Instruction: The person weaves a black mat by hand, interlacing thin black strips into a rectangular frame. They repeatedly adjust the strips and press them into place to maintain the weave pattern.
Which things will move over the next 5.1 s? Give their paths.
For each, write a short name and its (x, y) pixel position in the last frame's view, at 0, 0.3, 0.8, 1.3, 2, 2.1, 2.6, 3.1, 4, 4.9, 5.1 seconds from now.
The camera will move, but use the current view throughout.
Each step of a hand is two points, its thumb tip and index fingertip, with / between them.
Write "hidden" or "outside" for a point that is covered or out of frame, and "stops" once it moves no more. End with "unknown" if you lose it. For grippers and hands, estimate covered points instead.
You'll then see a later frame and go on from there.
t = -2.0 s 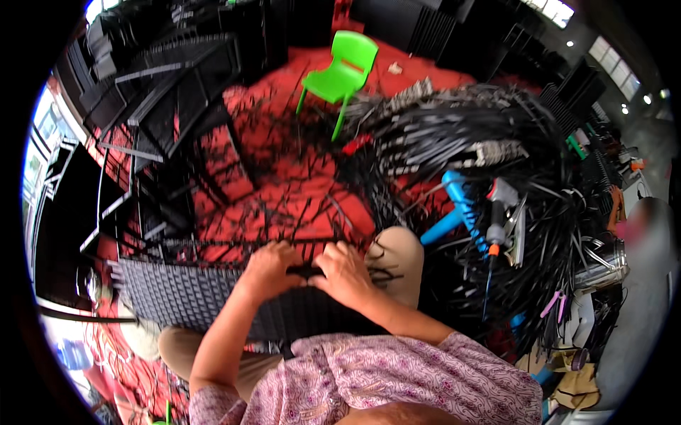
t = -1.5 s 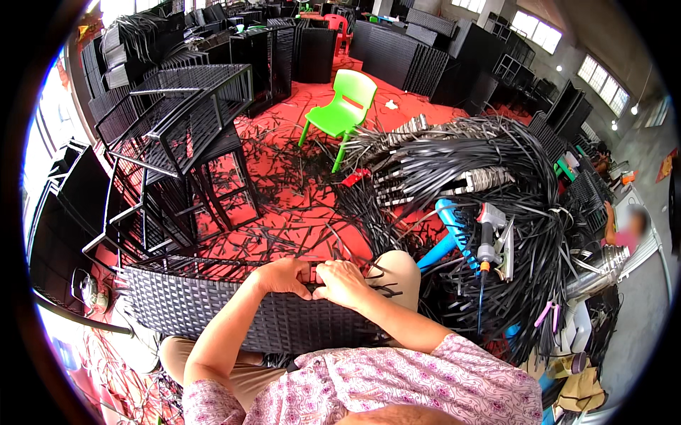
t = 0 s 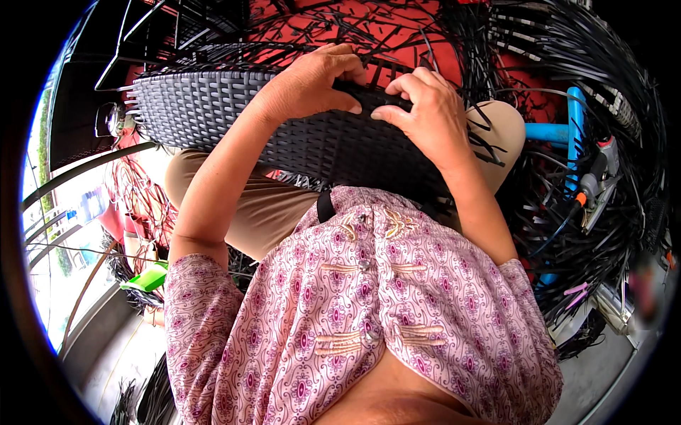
black woven rattan panel: (314, 133) (311, 135) (305, 134) (303, 135) (293, 130) (293, 128) (289, 129) (279, 125) (270, 118) (349, 73) (380, 103)
left hand: (349, 106)/(358, 80) (354, 108)/(357, 81) (325, 99)/(333, 72) (323, 99)/(323, 73) (288, 90)/(299, 61) (285, 88)/(292, 62) (290, 90)/(292, 66) (262, 85)/(266, 59) (210, 53)/(197, 41) (230, 96)/(210, 82) (241, 148)/(208, 134)
right hand: (381, 114)/(396, 94) (374, 108)/(389, 92) (362, 105)/(374, 84) (342, 99)/(357, 79) (311, 91)/(320, 67) (308, 91)/(319, 67) (308, 89)/(315, 72) (284, 89)/(294, 66) (276, 89)/(283, 61) (418, 25)/(418, 5) (441, 59)/(433, 41)

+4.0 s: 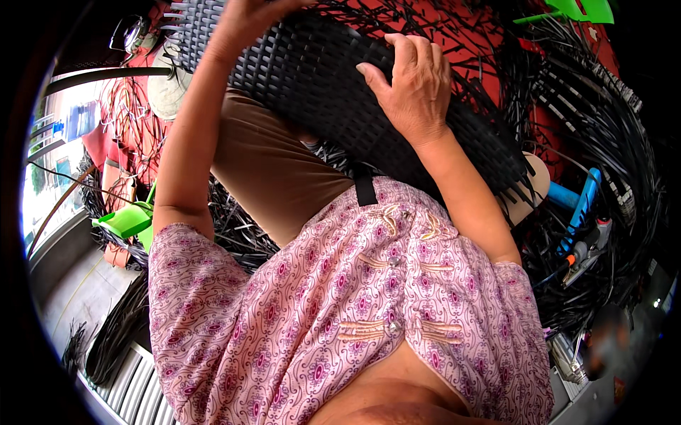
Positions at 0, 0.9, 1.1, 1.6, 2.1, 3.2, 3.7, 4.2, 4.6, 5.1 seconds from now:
black woven rattan panel: (346, 93) (442, 85) (459, 125) (467, 141) (457, 143) (450, 145) (446, 143) (449, 144) (440, 139) (437, 137)
left hand: outside (310, 52)/(284, 27) (298, 113)/(261, 83) (483, 107)/(481, 84) (472, 105)/(479, 86) (475, 109)/(481, 91) (448, 101)/(454, 76) (450, 107)/(466, 88) (423, 100)/(428, 71) (426, 79)/(439, 77)
right hand: (364, 66)/(388, 44) (512, 70)/(518, 52) (517, 108)/(518, 90) (490, 112)/(503, 95) (466, 115)/(491, 83) (466, 119)/(491, 98) (458, 107)/(477, 84) (458, 109)/(470, 85) (452, 107)/(459, 83) (440, 99)/(454, 79)

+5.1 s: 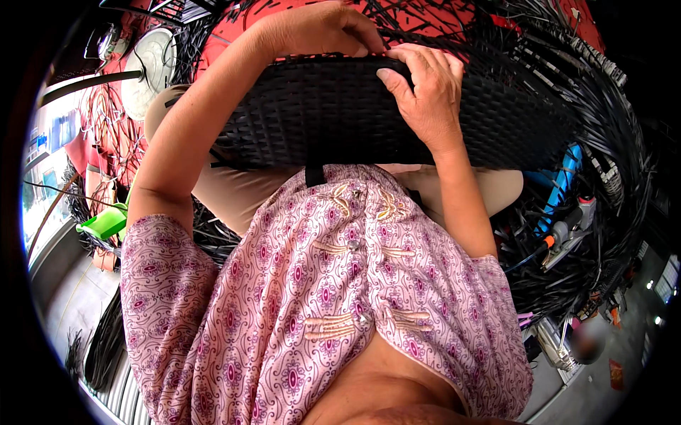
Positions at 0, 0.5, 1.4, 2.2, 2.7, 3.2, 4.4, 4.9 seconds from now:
black woven rattan panel: (378, 115) (377, 112) (365, 113) (359, 108) (353, 110) (335, 111) (315, 102) (299, 100)
left hand: (361, 55)/(378, 52) (370, 46)/(383, 43) (327, 48)/(343, 29) (343, 44)/(354, 39) (331, 61)/(342, 53) (298, 51)/(307, 41) (246, 45)/(250, 40) (232, 54)/(233, 52)
right hand: (378, 74)/(393, 52) (370, 75)/(391, 52) (361, 73)/(380, 50) (359, 55)/(369, 48) (355, 74)/(359, 58) (326, 70)/(322, 48) (287, 81)/(285, 48) (282, 68)/(282, 53)

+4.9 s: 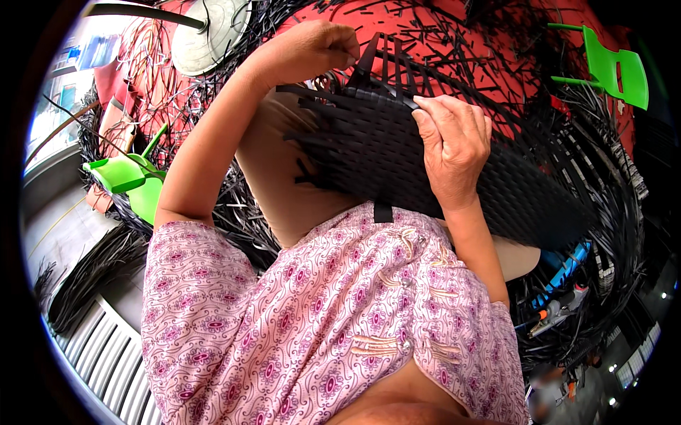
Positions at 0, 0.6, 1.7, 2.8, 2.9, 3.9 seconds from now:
black woven rattan panel: (420, 154) (421, 159) (419, 165) (410, 166) (410, 165) (443, 176)
left hand: (350, 62)/(349, 59) (368, 63)/(369, 58) (348, 62)/(354, 54) (333, 65)/(334, 59) (335, 65)/(335, 59) (315, 89)/(316, 81)
right hand: (414, 114)/(420, 99) (411, 110)/(416, 98) (392, 118)/(414, 95) (371, 112)/(387, 96) (372, 110)/(388, 94) (408, 128)/(425, 113)

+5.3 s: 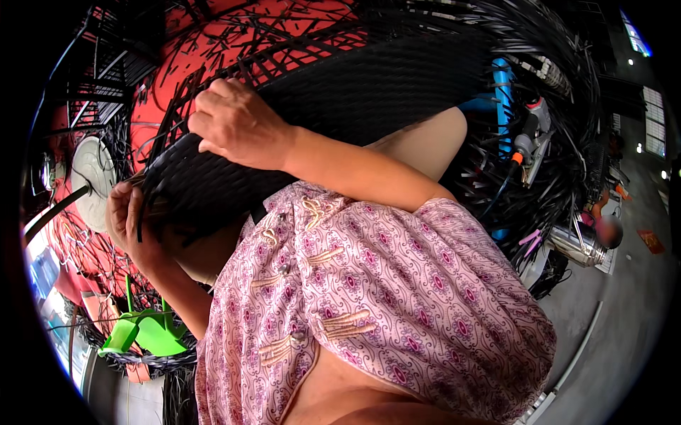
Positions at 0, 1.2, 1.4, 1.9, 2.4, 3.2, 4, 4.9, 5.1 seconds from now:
black woven rattan panel: (298, 117) (244, 150) (241, 154) (232, 155) (232, 154) (246, 152) (356, 90) (318, 69) (318, 73)
left hand: (133, 188)/(131, 182) (153, 134)/(158, 129) (148, 141)/(149, 133) (142, 159)/(139, 156) (143, 162)/(140, 159) (191, 141)/(181, 123) (184, 114)/(177, 105) (146, 72)/(150, 69) (149, 68)/(148, 72)
right hand: (208, 146)/(204, 127) (178, 154)/(181, 131) (180, 151)/(180, 127) (181, 154)/(182, 132) (192, 151)/(184, 116) (212, 134)/(207, 114) (291, 82)/(309, 51) (217, 59)/(239, 42) (214, 61)/(237, 42)

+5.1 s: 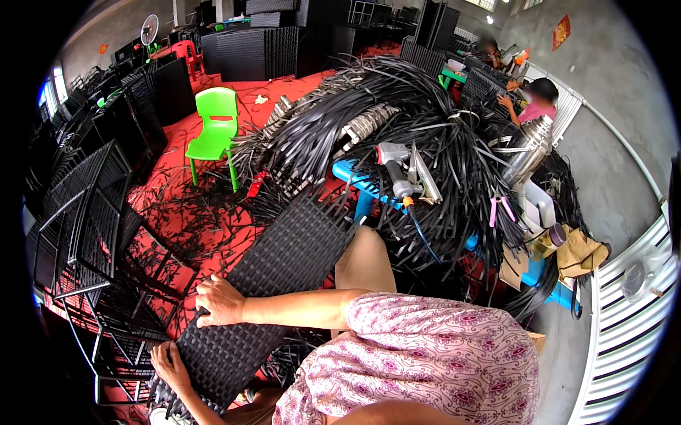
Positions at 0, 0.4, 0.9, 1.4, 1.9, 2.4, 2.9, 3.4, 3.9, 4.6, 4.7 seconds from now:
black woven rattan panel: (261, 292) (264, 287) (250, 346) (252, 349) (254, 353) (256, 348) (257, 344) (259, 343) (261, 345) (235, 323) (232, 324)
left hand: (170, 345)/(171, 347) (189, 341)/(189, 343) (226, 363)/(202, 357) (218, 362)/(188, 345) (219, 364)/(198, 345) (224, 352)/(201, 333) (228, 343)/(208, 324) (232, 344)/(220, 329) (233, 344)/(223, 332) (186, 321)/(175, 306) (182, 320)/(172, 305)
right hand: (202, 325)/(205, 308) (219, 317)/(218, 296) (237, 314)/(231, 302) (225, 355)/(214, 337) (226, 353)/(215, 340) (232, 339)/(221, 325) (233, 336)/(224, 323) (238, 336)/(229, 324) (235, 333)/(226, 323) (212, 306)/(201, 291) (208, 306)/(198, 291)

